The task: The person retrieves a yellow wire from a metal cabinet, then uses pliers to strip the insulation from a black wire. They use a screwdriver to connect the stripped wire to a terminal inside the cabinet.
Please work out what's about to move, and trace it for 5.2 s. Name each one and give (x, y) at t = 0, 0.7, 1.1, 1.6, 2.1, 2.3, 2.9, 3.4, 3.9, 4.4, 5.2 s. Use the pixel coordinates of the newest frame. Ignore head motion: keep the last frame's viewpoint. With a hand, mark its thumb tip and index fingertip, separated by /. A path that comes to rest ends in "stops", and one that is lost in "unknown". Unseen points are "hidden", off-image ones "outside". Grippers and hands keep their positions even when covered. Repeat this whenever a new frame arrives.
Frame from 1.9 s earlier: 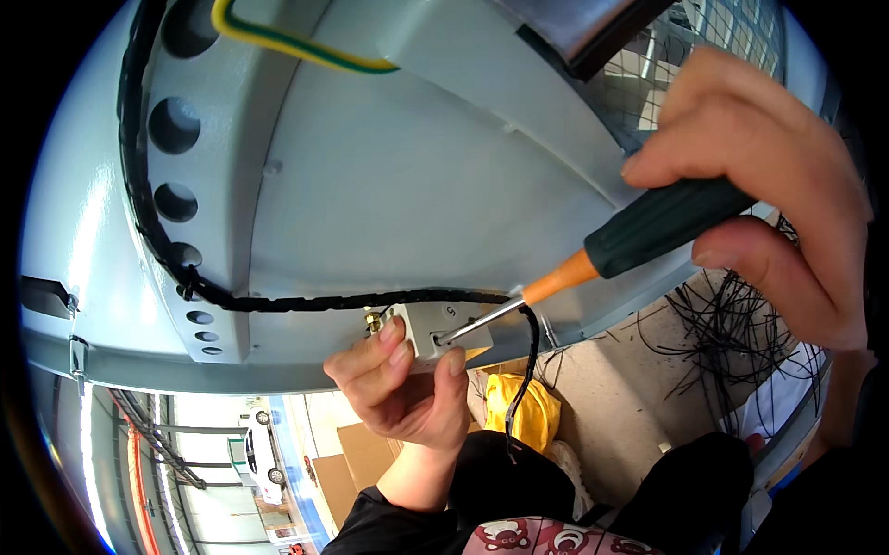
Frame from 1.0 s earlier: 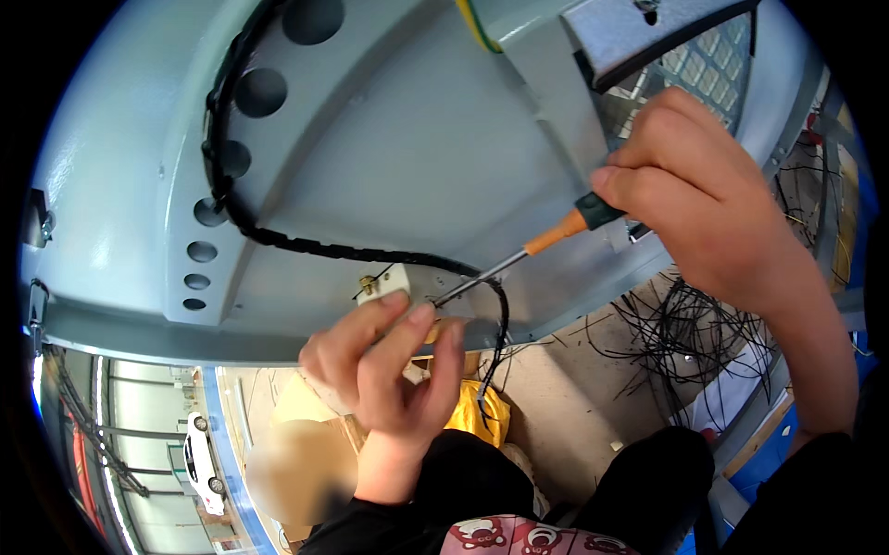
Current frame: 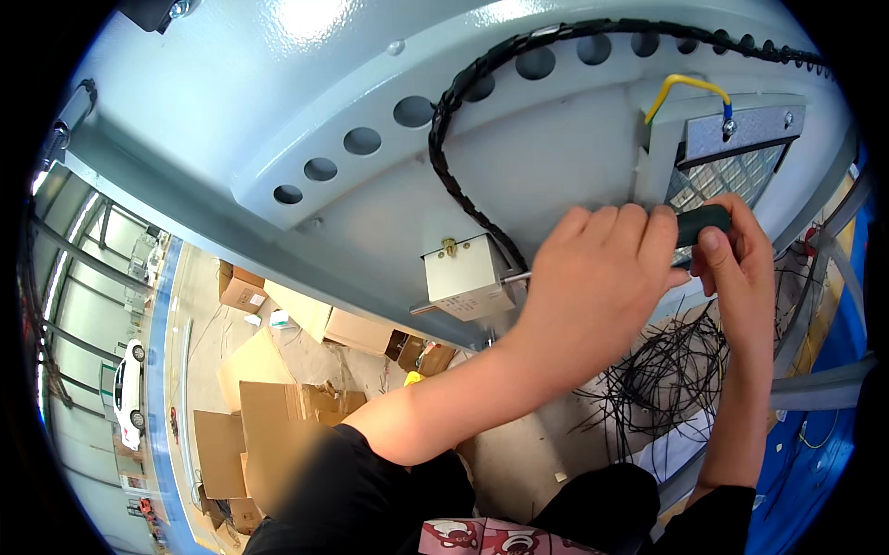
green and orange screwdriver: (681, 229) (678, 221) (675, 232) (693, 242) (674, 238) (681, 233) (675, 234) (681, 229) (678, 231) (683, 228) (683, 242)
left hand: (649, 260)/(650, 239) (652, 251)/(660, 224) (645, 252)/(654, 229) (666, 256)/(678, 230) (667, 257)/(666, 228) (674, 252)/(671, 226) (660, 247)/(669, 223) (666, 252)/(660, 234) (664, 252)/(670, 221) (674, 245)/(674, 227) (668, 256)/(663, 233)
right hand: (700, 227)/(698, 218) (716, 212)/(708, 200) (710, 221)/(702, 203) (717, 223)/(701, 221) (701, 216)/(690, 229) (690, 214)/(683, 235) (692, 221)/(685, 207) (712, 212)/(692, 217) (715, 222)/(689, 212) (722, 203)/(709, 204) (721, 206)/(695, 218)

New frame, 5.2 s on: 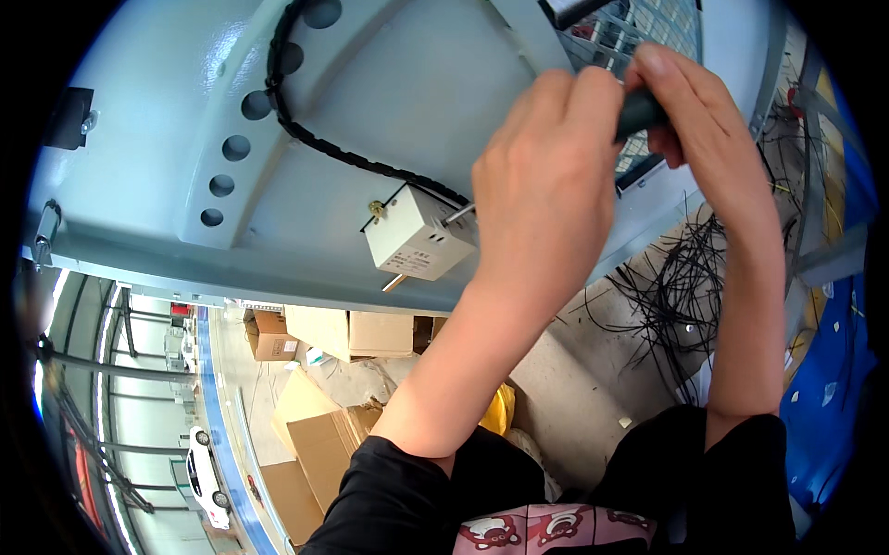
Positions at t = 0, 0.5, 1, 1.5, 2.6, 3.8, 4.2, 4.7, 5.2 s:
green and orange screwdriver: (626, 117) (605, 101) (455, 218) (458, 218) (457, 227) (453, 221) (460, 229) (449, 209) (455, 220)
left hand: (619, 139)/(595, 115) (613, 126)/(610, 101) (605, 119)/(595, 93) (597, 116)/(605, 93) (643, 135)/(626, 112) (609, 103)/(588, 104) (605, 102)/(578, 117) (593, 117)/(576, 111) (615, 112)/(589, 118)
right hand: (647, 60)/(633, 89) (640, 39)/(633, 74) (629, 40)/(620, 62) (610, 14)/(611, 63) (648, 58)/(636, 85) (639, 60)/(638, 102) (651, 65)/(650, 105) (630, 62)/(617, 78) (642, 63)/(636, 100)

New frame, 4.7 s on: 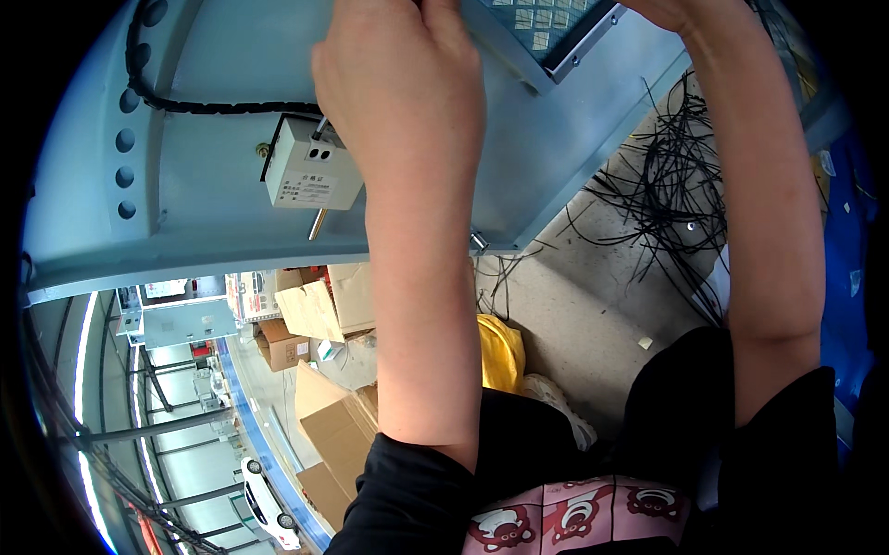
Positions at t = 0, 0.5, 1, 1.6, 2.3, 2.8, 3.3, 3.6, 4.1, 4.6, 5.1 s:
green and orange screwdriver: (321, 126) (315, 129) hidden hidden (317, 126) (318, 127) hidden hidden hidden (399, 10) (365, 24)
black wrapped cable with stripped wire ends: (308, 108) (308, 108) (308, 108) (308, 108) (308, 108) (308, 108) (308, 108) (308, 108) (308, 108) (308, 108) (440, 187)
left hand: outside outside outside outside outside outside outside outside outside (252, 136)/(201, 105) (440, 263)/(419, 237)

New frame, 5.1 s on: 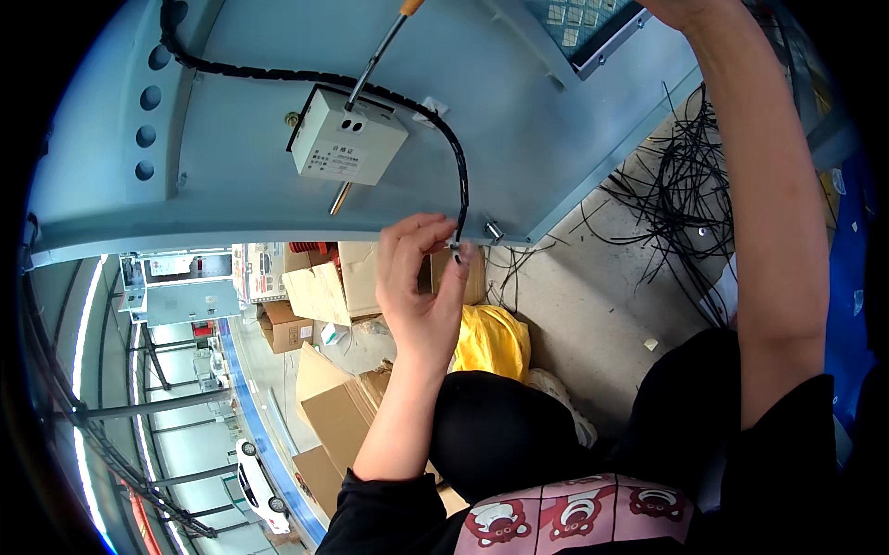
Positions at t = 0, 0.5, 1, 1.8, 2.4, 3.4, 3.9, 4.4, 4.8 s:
green and orange screwdriver: (411, 6) outside outside outside outside hidden hidden (403, 17) outside
black wrapped cable with stripped wire ends: (463, 173) (461, 158) (479, 152) (468, 160) (461, 164) (462, 154) (458, 153) (461, 148) (464, 146)
left hand: (460, 247)/(442, 220) (415, 208)/(429, 202) (429, 192)/(452, 193) (377, 181)/(387, 143) (360, 182)/(370, 139) (366, 169)/(364, 123) (359, 166)/(362, 120) (349, 157)/(356, 124) (356, 158)/(361, 127)

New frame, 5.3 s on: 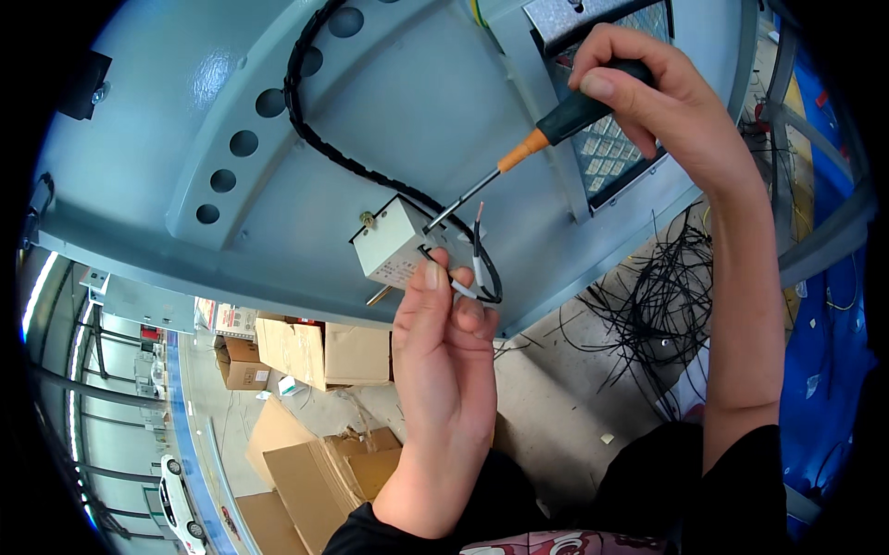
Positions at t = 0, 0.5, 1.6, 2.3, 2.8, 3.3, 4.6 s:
green and orange screwdriver: (539, 137) (547, 157) (540, 164) (537, 159) (541, 174) (537, 164) (546, 168)
black wrapped cable with stripped wire ends: (493, 273) (498, 258) (499, 257) (502, 252) (500, 252) (494, 257) (485, 265)
left hand: (423, 272)/(438, 252) (421, 280)/(436, 259) (413, 284)/(430, 259) (416, 279)/(428, 257) (414, 282)/(425, 259) (410, 271)/(428, 248) (467, 301)/(473, 296)
right hand: (593, 92)/(591, 87) (590, 123)/(586, 125) (593, 141)/(586, 129) (586, 141)/(579, 133) (589, 172)/(586, 146) (584, 159)/(586, 137) (588, 166)/(595, 135)

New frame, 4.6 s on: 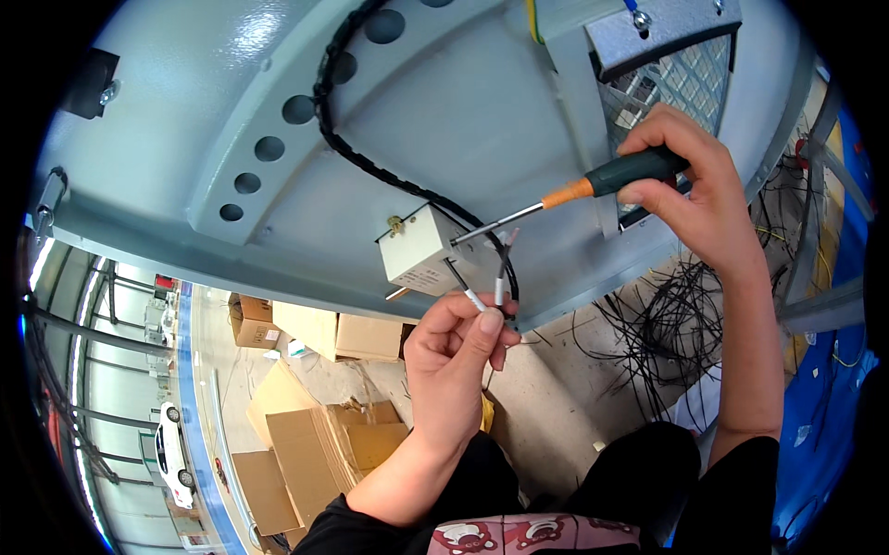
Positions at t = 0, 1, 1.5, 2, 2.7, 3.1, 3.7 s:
green and orange screwdriver: (586, 186) (590, 182) (597, 189) (598, 206) (600, 214) (606, 208) (600, 202)
black wrapped cable with stripped wire ends: (511, 277) (533, 298) stops
left hand: (488, 308)/(495, 301) (385, 303)/(329, 280) (404, 291)/(354, 269) (400, 301)/(351, 275) (409, 315)/(358, 284) (406, 314)/(361, 285) (409, 307)/(366, 284)
right hand: (629, 191)/(641, 161) (627, 190)/(639, 148) (625, 203)/(636, 163) (633, 213)/(633, 174) (641, 230)/(626, 197) (628, 223)/(626, 180) (623, 226)/(631, 173)

